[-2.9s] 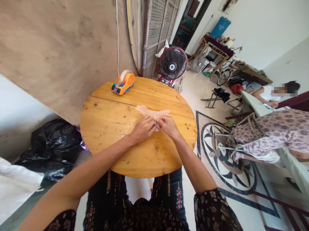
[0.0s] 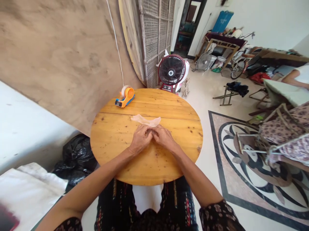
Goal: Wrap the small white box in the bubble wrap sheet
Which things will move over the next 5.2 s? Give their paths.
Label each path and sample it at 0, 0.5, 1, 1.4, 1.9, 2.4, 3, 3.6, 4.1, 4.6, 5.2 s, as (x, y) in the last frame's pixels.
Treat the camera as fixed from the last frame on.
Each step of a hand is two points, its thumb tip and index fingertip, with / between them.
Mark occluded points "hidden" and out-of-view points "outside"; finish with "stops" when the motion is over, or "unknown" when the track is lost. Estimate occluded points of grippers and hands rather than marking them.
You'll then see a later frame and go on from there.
translucent pinkish bubble wrap sheet: (147, 123) (147, 122) (141, 119) (149, 119) (152, 120) (152, 119) stops
left hand: (150, 132)/(153, 131) (154, 133)/(155, 133) (153, 132)/(153, 133) (153, 130)/(152, 133) (153, 130)/(153, 134) (154, 128)/(151, 132) stops
right hand: (154, 134)/(149, 130) (157, 131)/(150, 132) (145, 117)/(145, 116) (151, 113)/(152, 114) (153, 113)/(155, 114) (153, 114)/(156, 114) (152, 114)/(156, 114) (152, 113)/(155, 114) (153, 110)/(156, 112) (160, 107)/(160, 108) (157, 112)/(154, 110)

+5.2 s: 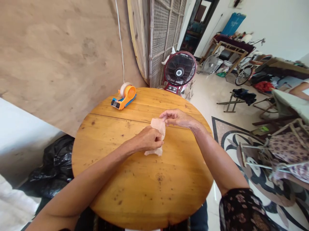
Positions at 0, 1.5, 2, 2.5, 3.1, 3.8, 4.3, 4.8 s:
left hand: (159, 142)/(153, 145) (160, 142)/(154, 145) (162, 151)/(158, 151) (160, 152)/(158, 153) (158, 151)/(158, 150) stops
right hand: (165, 123)/(161, 120) (158, 127)/(162, 121) (159, 126)/(161, 126) (160, 121)/(163, 121) (158, 121)/(162, 122) stops

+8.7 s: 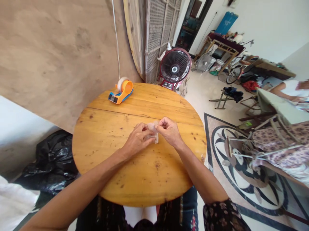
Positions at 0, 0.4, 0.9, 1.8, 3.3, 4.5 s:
translucent pinkish bubble wrap sheet: (153, 131) (152, 133) (150, 134) (150, 135) (148, 137) (150, 136)
left hand: (154, 138)/(155, 135) (153, 138)/(149, 136) (152, 138)/(150, 124) (145, 141)/(151, 133) (147, 143)/(149, 135) (149, 135)/(150, 133)
right hand: (155, 126)/(160, 128) (156, 131)/(160, 133) (154, 138)/(155, 141) (152, 142)/(152, 146) (153, 148)/(150, 138) (150, 138)/(154, 121)

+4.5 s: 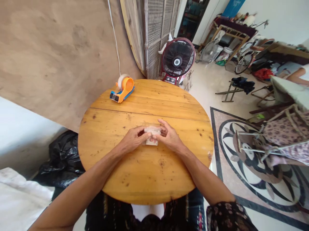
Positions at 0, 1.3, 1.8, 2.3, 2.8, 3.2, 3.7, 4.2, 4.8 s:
translucent pinkish bubble wrap sheet: (153, 134) (152, 136) (152, 136) (152, 136) (150, 137) (150, 138) (151, 138) (150, 139) (147, 139)
left hand: (152, 134)/(154, 132) (153, 136)/(154, 132) (154, 137)/(155, 132) (154, 136)/(155, 132) (153, 137)/(152, 133) (153, 138)/(152, 133) (153, 139)/(152, 134) (152, 139)/(155, 134) (149, 141)/(154, 132)
right hand: (153, 137)/(157, 119) (154, 137)/(156, 121) (156, 136)/(157, 120) (156, 137)/(157, 121) (156, 138)/(157, 120) (157, 136)/(155, 125) (158, 129)/(157, 130) (155, 131)/(154, 134) (151, 136)/(150, 138)

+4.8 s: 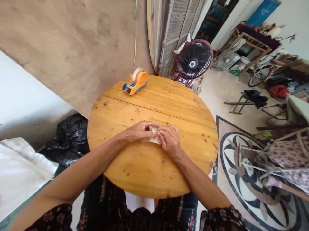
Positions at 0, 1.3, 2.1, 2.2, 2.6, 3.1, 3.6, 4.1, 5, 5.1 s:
translucent pinkish bubble wrap sheet: (154, 135) (156, 130) (157, 131) (157, 131) (157, 132) (157, 133) (157, 133) (156, 134) (157, 131) (158, 130)
small white box: (154, 136) (156, 132) (156, 133) (156, 133) (157, 133) (157, 134) (157, 134) (156, 134) (158, 130) (159, 129)
left hand: (156, 137)/(161, 130) (157, 132)/(158, 124) (157, 134)/(160, 127) (157, 135)/(160, 127) (156, 133)/(158, 127) (157, 134)/(158, 130) (157, 133)/(161, 128) (157, 133)/(161, 130) (156, 129)/(159, 124) (157, 128)/(157, 120)
right hand: (159, 133)/(157, 135) (165, 131)/(168, 117) (157, 136)/(161, 122) (157, 136)/(158, 124) (157, 135)/(158, 128) (157, 136)/(156, 128) (158, 135)/(158, 128) (161, 131)/(159, 130) (158, 138)/(163, 119) (157, 139)/(162, 119)

